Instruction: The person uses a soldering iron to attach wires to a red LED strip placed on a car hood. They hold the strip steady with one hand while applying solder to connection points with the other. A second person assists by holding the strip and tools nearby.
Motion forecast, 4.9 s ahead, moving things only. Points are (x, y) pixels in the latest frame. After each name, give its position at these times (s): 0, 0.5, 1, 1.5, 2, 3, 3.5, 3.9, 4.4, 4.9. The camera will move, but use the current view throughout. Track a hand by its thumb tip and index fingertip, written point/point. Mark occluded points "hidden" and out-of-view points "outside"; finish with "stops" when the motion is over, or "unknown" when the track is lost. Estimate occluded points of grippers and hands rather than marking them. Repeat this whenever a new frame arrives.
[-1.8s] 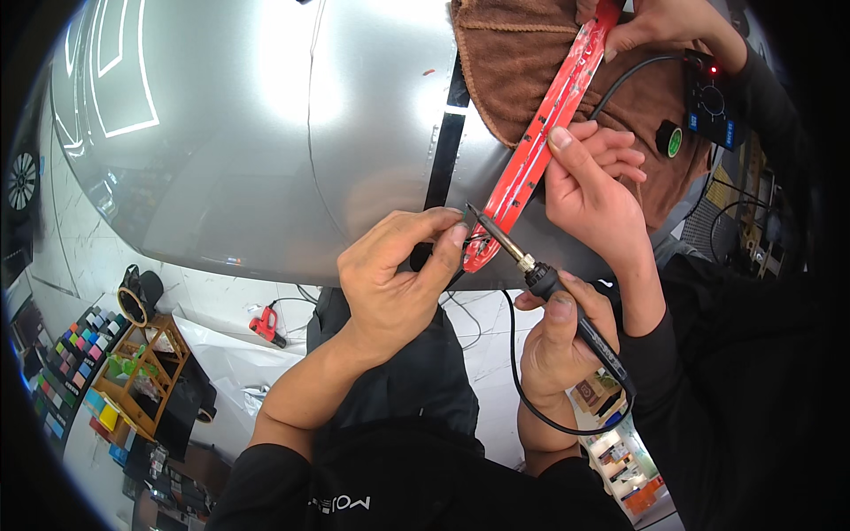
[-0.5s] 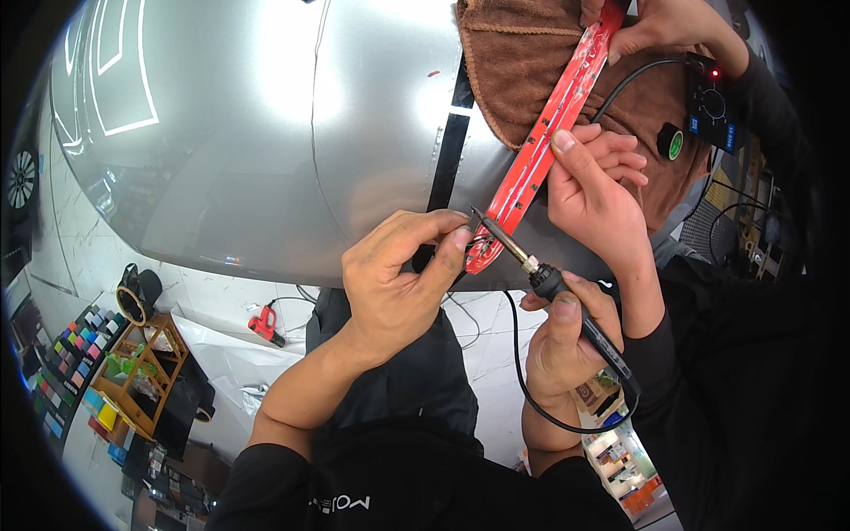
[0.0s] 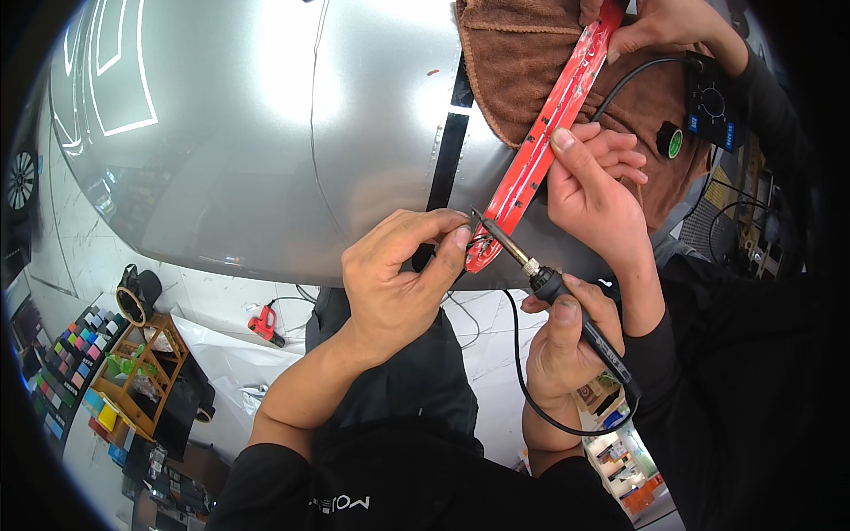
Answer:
black soldering iron: (551, 287) (555, 291) (555, 312) (555, 313) (552, 311) (551, 314) (553, 316) (548, 319) (546, 322) (539, 319)
right hand: (550, 300)/(560, 274) (558, 306)/(566, 278) (530, 334)/(569, 305) (528, 334)/(564, 306) (530, 336)/(562, 307) (532, 335)/(559, 309) (534, 339)/(564, 312) (530, 342)/(559, 315) (529, 344)/(554, 318) (521, 340)/(545, 316)

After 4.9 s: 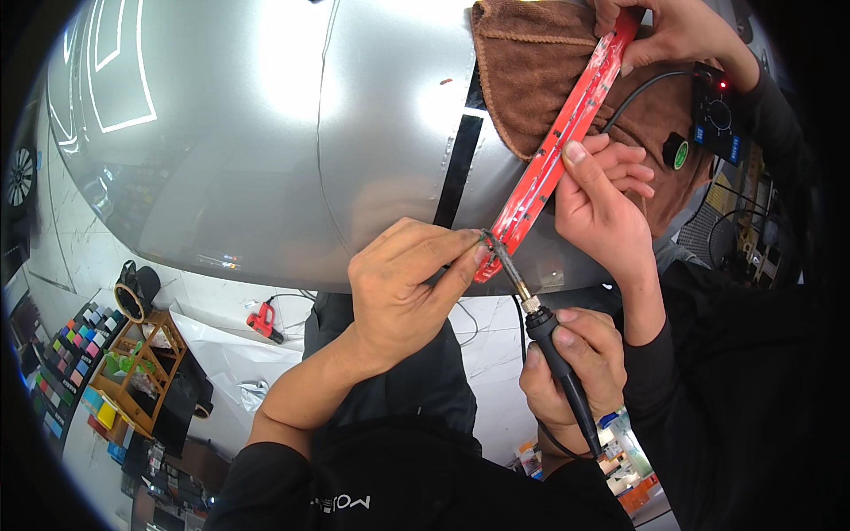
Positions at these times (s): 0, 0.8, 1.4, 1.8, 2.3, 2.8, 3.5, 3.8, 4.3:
black soldering iron: (543, 329) (540, 337) (540, 336) (574, 353) (564, 350) (584, 340) (623, 312) (621, 275) (617, 278)
thin solder wire: (319, 122) (319, 122) (326, 119) (324, 104) (312, 92) (311, 84) (326, 127) (322, 158) (324, 171)
left hand: (469, 248)/(471, 234) (469, 249)/(471, 234) (479, 253)/(477, 236) (476, 257)/(473, 243) (474, 260)/(480, 247) (473, 248)/(467, 240) (482, 235)/(467, 232) (483, 230)/(469, 230) (480, 237)/(468, 231)
right hand: (525, 349)/(550, 328) (525, 356)/(549, 339) (528, 353)/(547, 335) (549, 369)/(590, 348) (546, 371)/(584, 342) (577, 368)/(608, 334) (629, 356)/(645, 292) (664, 300)/(645, 253) (649, 302)/(636, 259)

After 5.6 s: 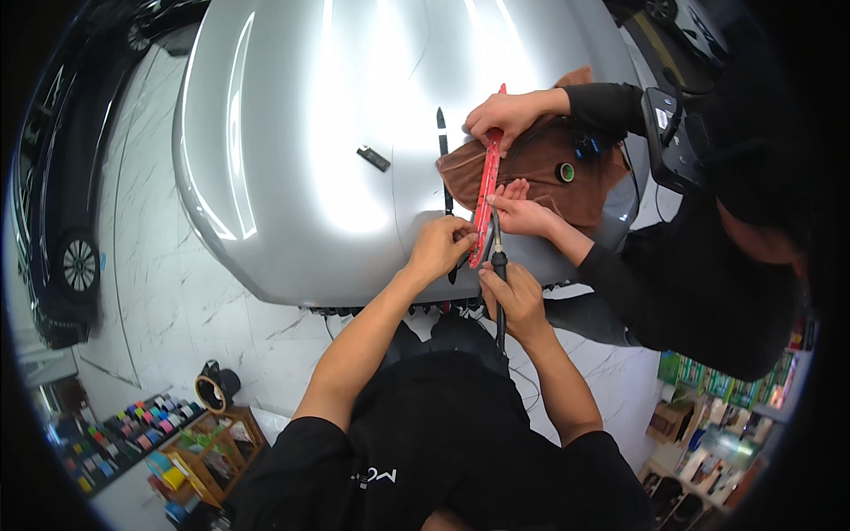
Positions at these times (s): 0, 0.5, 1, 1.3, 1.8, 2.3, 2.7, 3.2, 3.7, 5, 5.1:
black soldering iron: (499, 269) (492, 279) (498, 291) (482, 264) (476, 250) (470, 248) (463, 247) (468, 251) (474, 253) (537, 245) (533, 233)
red LED strip with wires: (490, 177) (486, 176) (487, 174) (487, 174) (487, 171) (487, 166) (488, 173) (486, 171) (486, 171) (483, 198) (480, 200)
thin solder wire: (406, 126) (388, 110) (401, 107) (399, 106) (388, 115) (394, 119) (397, 118) (396, 110) (388, 228) stops
left hand: (474, 238)/(470, 230) (473, 242)/(479, 226) (454, 240)/(466, 232) (457, 253)/(462, 243) (461, 251)/(461, 241) (453, 254)/(451, 242) (446, 257)/(444, 245) (409, 214)/(405, 214) (419, 262)/(420, 250) (471, 263)/(469, 257) (472, 265)/(468, 259)
right hand: (486, 284)/(482, 271) (481, 286)/(483, 274) (485, 295)/(488, 285) (468, 272)/(473, 259) (462, 264)/(465, 245) (457, 262)/(460, 243) (453, 261)/(454, 244) (458, 262)/(458, 250) (461, 266)/(462, 248) (539, 257)/(547, 231) (542, 245)/(543, 224)

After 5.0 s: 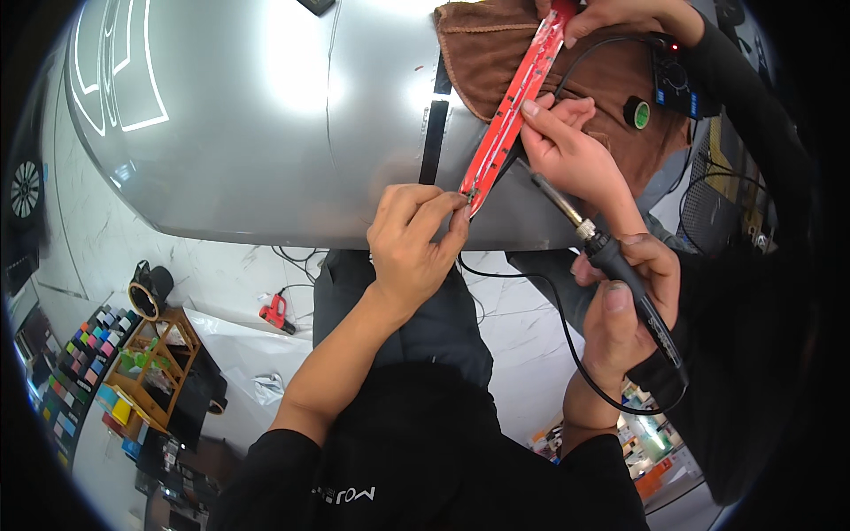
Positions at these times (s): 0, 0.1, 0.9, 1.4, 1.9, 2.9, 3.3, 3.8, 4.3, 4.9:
black soldering iron: (606, 255) (605, 227) (606, 233) (579, 235) (563, 232) (576, 249) (560, 238) (566, 248) stops
left hand: (458, 207)/(458, 200) (458, 211)/(456, 203) (475, 220)/(467, 207) (464, 222)/(464, 209) (465, 224)/(468, 207) (469, 222)/(468, 205) stops
right hand: (606, 287)/(628, 234) (620, 270)/(625, 217) (624, 273)/(628, 217) (594, 263)/(599, 224) (571, 260)/(580, 220) (594, 270)/(606, 234) (568, 263)/(584, 224) (578, 272)/(590, 236) stops

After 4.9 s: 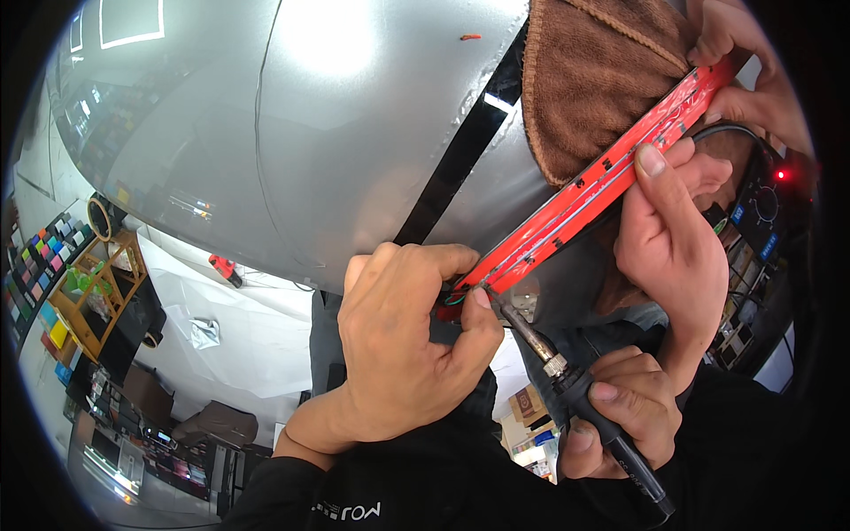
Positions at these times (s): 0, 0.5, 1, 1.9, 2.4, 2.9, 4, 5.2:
black soldering iron: (574, 390) (570, 391) (568, 391) (553, 397) (556, 396) (558, 397) stops
right hand: (574, 420)/(610, 384) (574, 423)/(607, 390) (571, 421)/(601, 392) (543, 424)/(565, 407) (548, 417)/(568, 407) (547, 419)/(567, 407) (553, 426)/(575, 409) (552, 425)/(574, 410)

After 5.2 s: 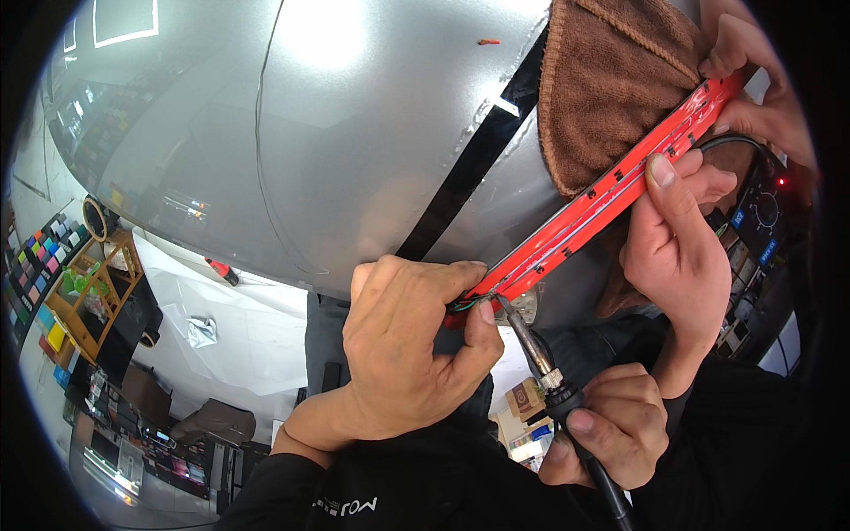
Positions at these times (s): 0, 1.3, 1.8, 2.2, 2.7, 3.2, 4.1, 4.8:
black soldering iron: (566, 404) (601, 412) (567, 402) (560, 406) (558, 406) (558, 405) (559, 401) (565, 408)
red LED strip with wires: hidden (609, 192) (606, 191) (601, 193) (595, 203) (602, 201) stops
right hand: (555, 427)/(578, 414) (585, 457)/(622, 418) (562, 437)/(589, 415) (545, 439)/(571, 418) (542, 436)/(563, 420) (540, 430)/(555, 413) (542, 435)/(562, 413) (542, 445)/(575, 417)

